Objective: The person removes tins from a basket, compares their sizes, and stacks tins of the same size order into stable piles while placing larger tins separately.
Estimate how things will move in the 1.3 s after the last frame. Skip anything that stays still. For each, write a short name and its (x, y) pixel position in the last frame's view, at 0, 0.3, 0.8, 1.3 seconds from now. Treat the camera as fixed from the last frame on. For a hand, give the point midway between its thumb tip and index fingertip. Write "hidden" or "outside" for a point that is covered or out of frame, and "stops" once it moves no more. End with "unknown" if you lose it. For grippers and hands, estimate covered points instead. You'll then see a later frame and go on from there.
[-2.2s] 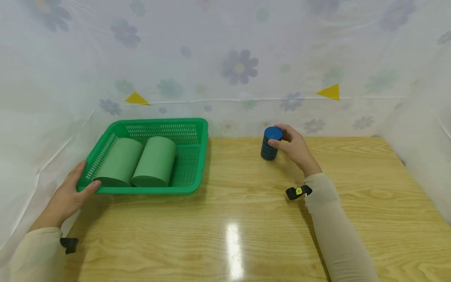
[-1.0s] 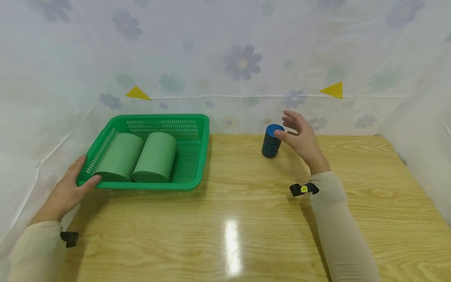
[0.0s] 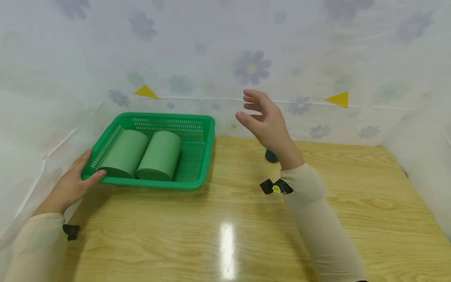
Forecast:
right hand: (243, 103) (220, 98) (192, 97) (173, 103)

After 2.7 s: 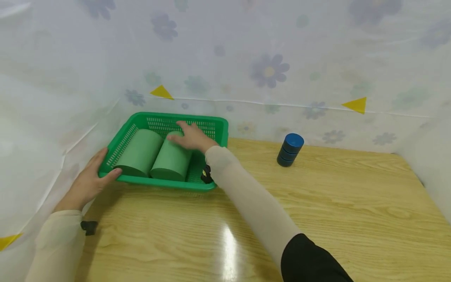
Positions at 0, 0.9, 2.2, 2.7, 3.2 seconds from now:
large green tin: (173, 157) (176, 157) (183, 158) (181, 144) (172, 131)
right hand: (174, 128) (183, 132) (178, 141) (176, 128) (169, 115)

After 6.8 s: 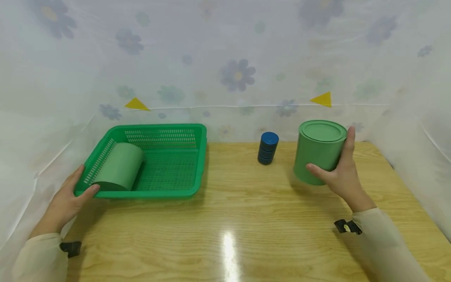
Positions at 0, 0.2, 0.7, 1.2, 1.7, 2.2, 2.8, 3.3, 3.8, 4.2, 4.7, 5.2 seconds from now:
right hand: (332, 149) (334, 145) (328, 143) (331, 144) (332, 144) (333, 144) (340, 129) (321, 113) (292, 100) (269, 94) (241, 88) (224, 87)

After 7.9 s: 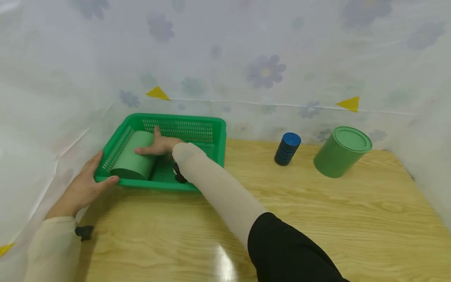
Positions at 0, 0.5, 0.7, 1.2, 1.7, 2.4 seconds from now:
large green tin: (135, 156) (147, 157) (155, 156) (162, 155) (162, 148) (163, 131)
right hand: (147, 138) (153, 135) (155, 133) (150, 140) (153, 133) (158, 115)

